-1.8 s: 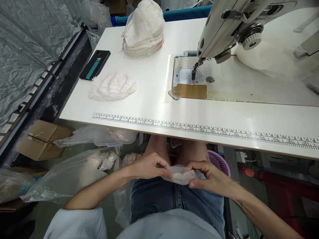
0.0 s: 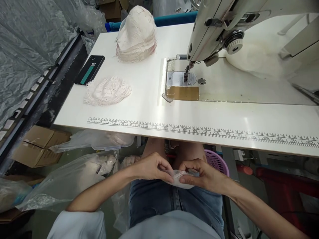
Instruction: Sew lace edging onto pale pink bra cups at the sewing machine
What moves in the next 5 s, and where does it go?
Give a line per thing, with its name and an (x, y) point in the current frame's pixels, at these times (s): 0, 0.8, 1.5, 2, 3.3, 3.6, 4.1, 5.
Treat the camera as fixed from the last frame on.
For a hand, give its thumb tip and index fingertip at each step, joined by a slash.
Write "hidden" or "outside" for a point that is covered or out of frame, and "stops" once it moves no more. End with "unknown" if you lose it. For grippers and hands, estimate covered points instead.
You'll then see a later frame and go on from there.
pale pink bra cup with lace: (179, 179) (178, 174) (179, 178) (178, 179) (178, 180) (181, 182) (192, 179) (189, 189)
left hand: (176, 184)/(175, 180) (175, 180)/(174, 176) (178, 184)/(172, 179) (178, 183)/(172, 182) (180, 183)/(176, 182) (182, 184)/(179, 180) (191, 186)/(189, 180) (205, 194)/(192, 188)
right hand: (179, 179)/(180, 181) (181, 176)/(186, 178) (179, 176)/(181, 179) (180, 179)/(181, 180) (180, 179)/(185, 184) (182, 177)/(186, 183) (192, 175)/(193, 180) (195, 180)/(198, 187)

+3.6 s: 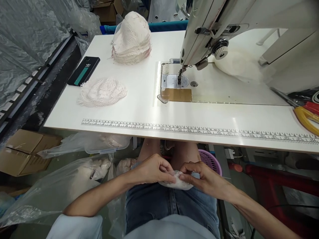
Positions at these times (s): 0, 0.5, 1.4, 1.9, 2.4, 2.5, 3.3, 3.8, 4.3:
pale pink bra cup with lace: (177, 181) (188, 178) (185, 187) (199, 190) (234, 192) (229, 191) (205, 187) (206, 192) (214, 194)
red and yellow handled scissors: (301, 110) (301, 110) (301, 110) (301, 110) (299, 117) (298, 118) (293, 130) (258, 194) (243, 212)
left hand: (178, 182)/(175, 180) (187, 184)/(185, 179) (200, 191)/(187, 186) (210, 189)/(198, 186) (228, 192)/(208, 184) (237, 190)/(216, 182) (213, 188)/(204, 182) (214, 195)/(206, 187) (224, 197)/(212, 192)
right hand: (178, 176)/(182, 182) (188, 173)/(189, 178) (191, 178)/(194, 185) (205, 186)/(207, 190) (242, 190)/(246, 193) (296, 169)/(284, 170) (299, 139)/(307, 131) (255, 215)/(256, 187) (250, 235)/(233, 198)

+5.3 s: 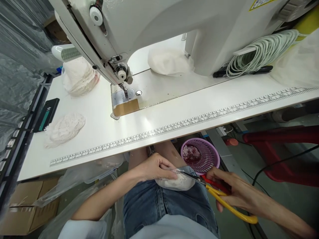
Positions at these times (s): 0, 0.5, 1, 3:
pale pink bra cup with lace: (177, 181) (178, 180) (182, 179) (189, 181)
red and yellow handled scissors: (210, 188) (211, 184) hidden (225, 190)
left hand: (180, 179)/(180, 174) (181, 178)/(182, 173) (188, 178)/(187, 174) (198, 181)/(193, 177)

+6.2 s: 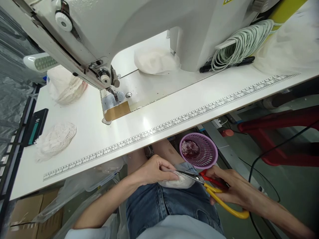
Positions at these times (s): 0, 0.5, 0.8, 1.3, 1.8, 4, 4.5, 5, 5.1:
pale pink bra cup with lace: (178, 179) (176, 178) (168, 180) (160, 185) (156, 183) (158, 171) (153, 173) (148, 184) (148, 189)
red and yellow handled scissors: hidden (233, 164) (216, 164) (192, 170) (179, 165) (215, 107) (216, 88) stops
left hand: (181, 178)/(179, 178) (176, 178)/(176, 175) (166, 183)/(167, 178) (155, 183)/(154, 177) (156, 180)/(154, 176) (157, 167)/(155, 166) (155, 171)/(156, 168) (150, 188)/(152, 179) (149, 189)/(152, 181)

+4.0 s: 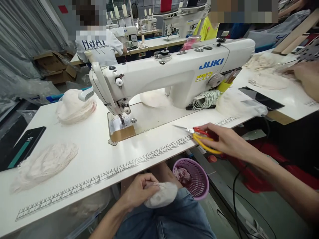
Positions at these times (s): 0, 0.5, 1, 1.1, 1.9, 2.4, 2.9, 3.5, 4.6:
pale pink bra cup with lace: (162, 195) (158, 197) (153, 212) (153, 218) (155, 215) (155, 215) (151, 217) (148, 219) (151, 210)
red and yellow handled scissors: (199, 135) (198, 122) stops
left hand: (162, 190)/(158, 190) (162, 193)/(159, 193) (157, 214)/(157, 206) (156, 216)/(157, 208) (153, 207)/(155, 210) (149, 222)/(155, 216) (145, 226)/(150, 217) (144, 236)/(146, 229) (150, 219)/(148, 217)
right hand: (198, 135)/(198, 130) (168, 188)/(166, 178) (158, 207)/(162, 206) (157, 206)/(162, 207) (159, 211)/(162, 214) (164, 206)/(166, 210) (159, 209)/(162, 215) (152, 213)/(159, 217) (156, 212)/(159, 212)

